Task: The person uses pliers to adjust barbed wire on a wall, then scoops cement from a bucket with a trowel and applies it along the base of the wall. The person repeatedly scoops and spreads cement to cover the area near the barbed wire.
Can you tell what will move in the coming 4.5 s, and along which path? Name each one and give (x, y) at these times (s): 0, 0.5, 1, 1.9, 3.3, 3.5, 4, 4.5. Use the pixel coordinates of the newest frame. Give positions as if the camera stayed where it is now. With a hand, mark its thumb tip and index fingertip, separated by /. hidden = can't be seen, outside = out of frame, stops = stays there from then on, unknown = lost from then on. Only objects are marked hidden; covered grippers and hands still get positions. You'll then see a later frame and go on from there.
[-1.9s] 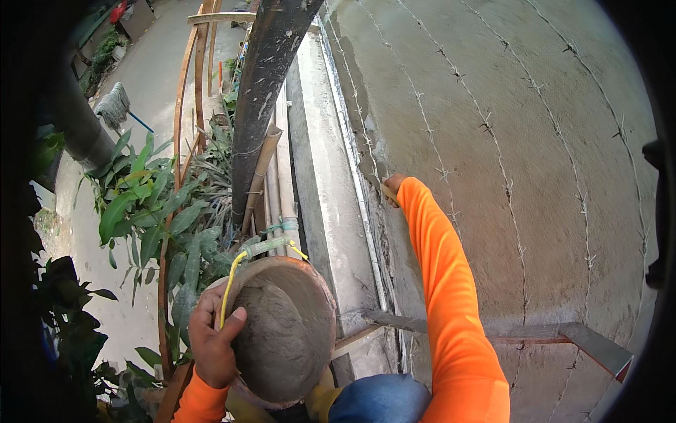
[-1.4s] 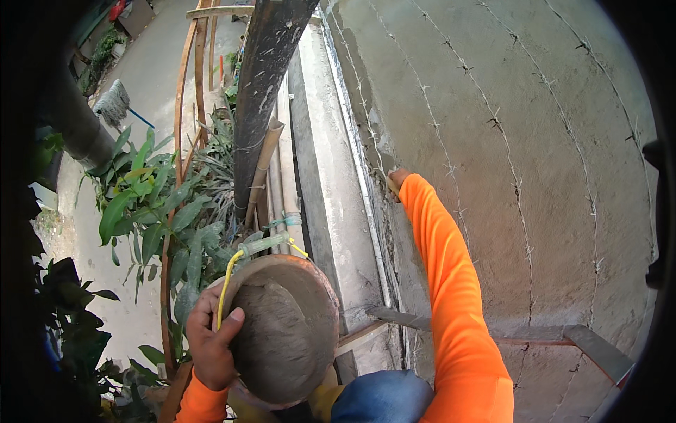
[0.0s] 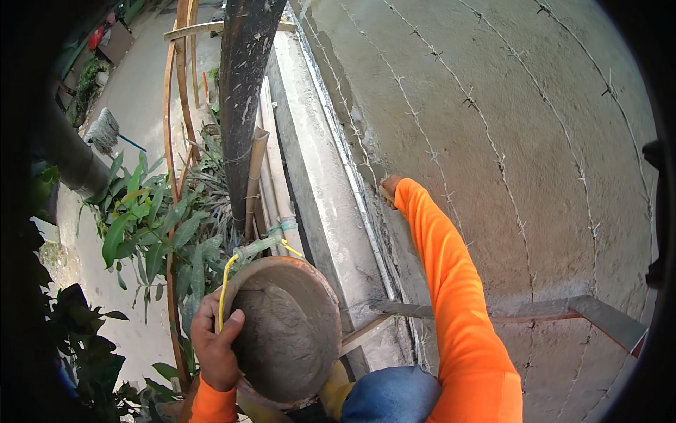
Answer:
round mortar bucket with yellow handle: (281, 331) (281, 332) (277, 330) (292, 330) (283, 328) (279, 333) (274, 332) (267, 320)
steel trowel with wooden handle: (381, 178) (387, 169) (342, 339) (324, 310) (332, 288) (339, 211) (336, 146) (337, 139)
left hand: (239, 314)/(237, 295) (235, 307)/(233, 291) (233, 284)/(234, 276) (262, 290)/(259, 272) (235, 293)/(235, 284) (232, 306)/(232, 295) (226, 324)/(221, 307) (222, 325)/(216, 308)
right hand: (379, 182)/(381, 192) (384, 179)/(394, 178) (386, 327)/(386, 310) (369, 315)/(361, 302) (347, 326)/(345, 306) (335, 251)/(344, 239) (319, 169)/(331, 171) (335, 140)/(334, 145)

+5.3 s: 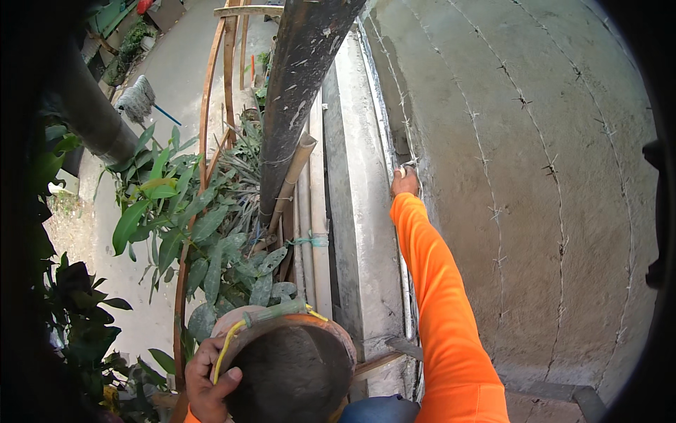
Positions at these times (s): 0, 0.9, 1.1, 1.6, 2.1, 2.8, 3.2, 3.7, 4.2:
round mortar bucket with yellow handle: (282, 368) (291, 370) (291, 370) (290, 369) (293, 368) (296, 372) (295, 369) (294, 371) (289, 370)
steel trowel with wooden handle: (402, 157) (392, 156) (382, 157) (431, 133) (418, 144) (395, 154) (399, 158) stops
left hand: (242, 375)/(238, 348) (248, 381)/(240, 352) (249, 382)/(242, 353) (248, 381)/(242, 354) (250, 381)/(241, 353) (254, 385)/(240, 343) (249, 379)/(242, 345) (251, 380)/(242, 350) (254, 384)/(240, 363)
right hand: (396, 167)/(405, 166) (379, 168)/(395, 168) (362, 183)/(380, 177) (426, 152)/(431, 153) (418, 159)/(419, 167) (382, 175)/(395, 168) (387, 175)/(395, 174) (396, 174)/(406, 171) (392, 177)/(407, 171)

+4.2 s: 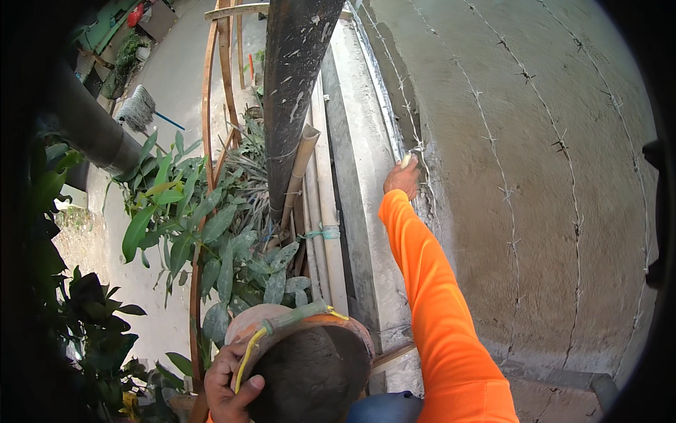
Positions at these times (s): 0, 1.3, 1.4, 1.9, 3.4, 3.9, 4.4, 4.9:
round mortar bucket with yellow handle: (301, 367) (299, 365) (299, 364) (302, 363) (302, 370) (298, 370) (298, 371) (308, 380)
steel trowel with wooden handle: (409, 144) (403, 138) (404, 136) (405, 129) (409, 147) (413, 151) (413, 172) (398, 163)
left hand: (266, 383)/(251, 362) (269, 381)/(253, 369) (269, 381)/(252, 369) (270, 385)/(251, 377) (275, 385)/(261, 365) (272, 385)/(259, 357) (270, 384)/(261, 354) (264, 377)/(260, 345)
right hand: (399, 164)/(415, 157) (394, 159)/(405, 154) (394, 157)/(405, 152) (398, 145)/(407, 143) (401, 166)/(411, 162) (408, 168)/(421, 165) (397, 189)/(414, 187) (386, 202)/(401, 191)

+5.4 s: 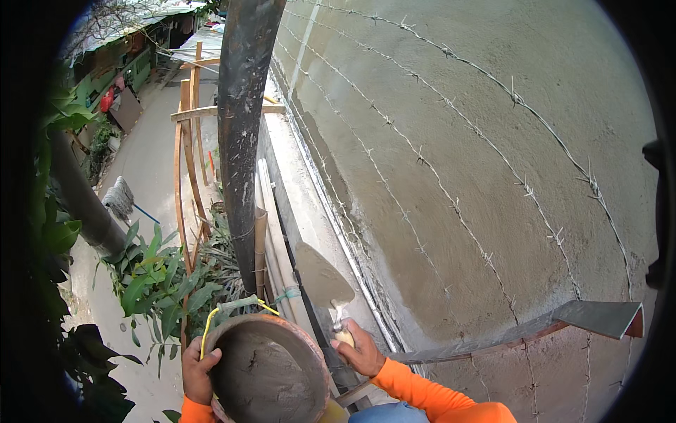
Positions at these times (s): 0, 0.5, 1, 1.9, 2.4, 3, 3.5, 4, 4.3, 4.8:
round mortar bucket with yellow handle: (266, 370) (291, 379) (285, 376) (291, 374) (283, 373) (276, 378) (272, 373) (270, 371) stops
steel trowel with wooden handle: (327, 288) (298, 380) (304, 380) (325, 395) (320, 376) (338, 254) (344, 244) (347, 233) stops
left hand: (218, 353)/(219, 339) (258, 351)/(256, 338) (258, 339)/(258, 331) (264, 337)/(264, 328) (248, 342)/(247, 334) (238, 359)/(236, 346) (233, 358)/(230, 349) stops
right hand: (335, 343)/(335, 331) (346, 398)/(326, 383) (356, 373)/(335, 368) (372, 380)/(352, 377) (345, 400)/(338, 383) (330, 285)/(341, 274) (334, 254)/(343, 250) (341, 246)/(354, 242) stops

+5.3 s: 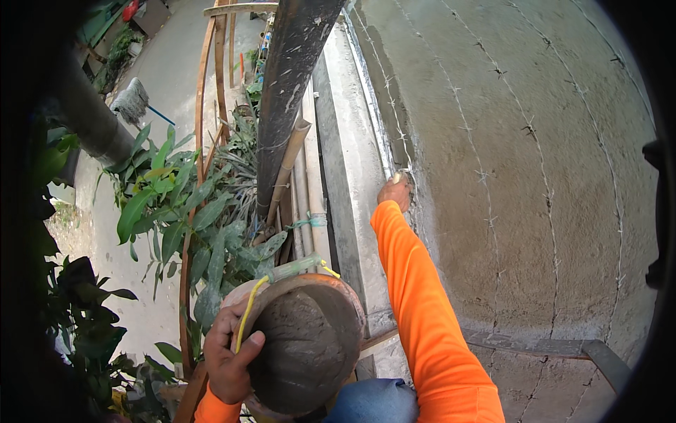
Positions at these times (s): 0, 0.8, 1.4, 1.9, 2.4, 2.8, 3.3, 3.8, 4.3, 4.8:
steel trowel with wooden handle: (399, 165) (400, 178) (403, 183) (391, 162) (396, 162) (393, 176) (428, 149) (385, 165) (393, 165) (397, 161)
left hand: (261, 338)/(255, 320) (261, 335)/(258, 304) (260, 337)/(257, 313) (262, 339)/(258, 311) unknown
right hand: (391, 180)/(404, 175) (389, 197)/(401, 194) (393, 200)/(405, 196) (383, 184)/(395, 176) (385, 183)/(400, 176) (368, 202)/(384, 196) (423, 174)/(433, 167) (375, 189)/(388, 179) (384, 182)/(391, 181) (389, 178)/(399, 173)

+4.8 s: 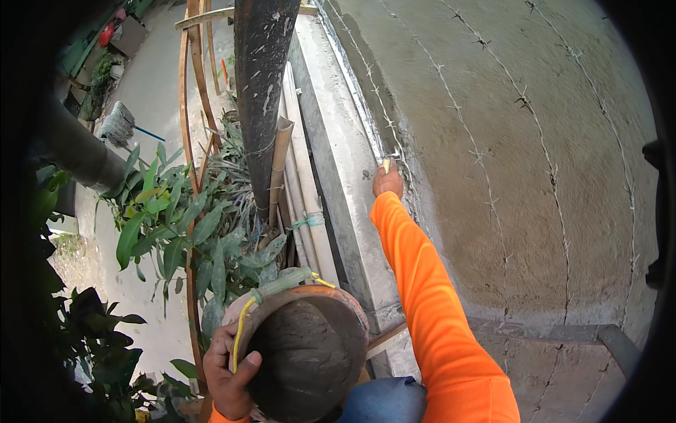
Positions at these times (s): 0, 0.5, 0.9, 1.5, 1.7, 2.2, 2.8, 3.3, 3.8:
steel trowel with wooden handle: (389, 149) (395, 155) (397, 168) (392, 168) (394, 169) (399, 172) (398, 181) (377, 182) (426, 149)
left hand: (261, 357)/(249, 329) (263, 358)/(251, 332) (264, 358)/(254, 329) (268, 359)/(258, 330) (266, 358)/(257, 328) (262, 359)/(255, 334) (265, 358)/(258, 332) (269, 357)/(264, 329) (262, 354)/(256, 319)
right hand: (382, 168)/(393, 161) (391, 173)/(402, 164) (382, 188)/(398, 179) (385, 190)/(395, 182) (387, 190)/(397, 183) (394, 190)/(405, 181) (384, 209)/(398, 196) (374, 213)/(387, 195) (434, 162)/(438, 156)

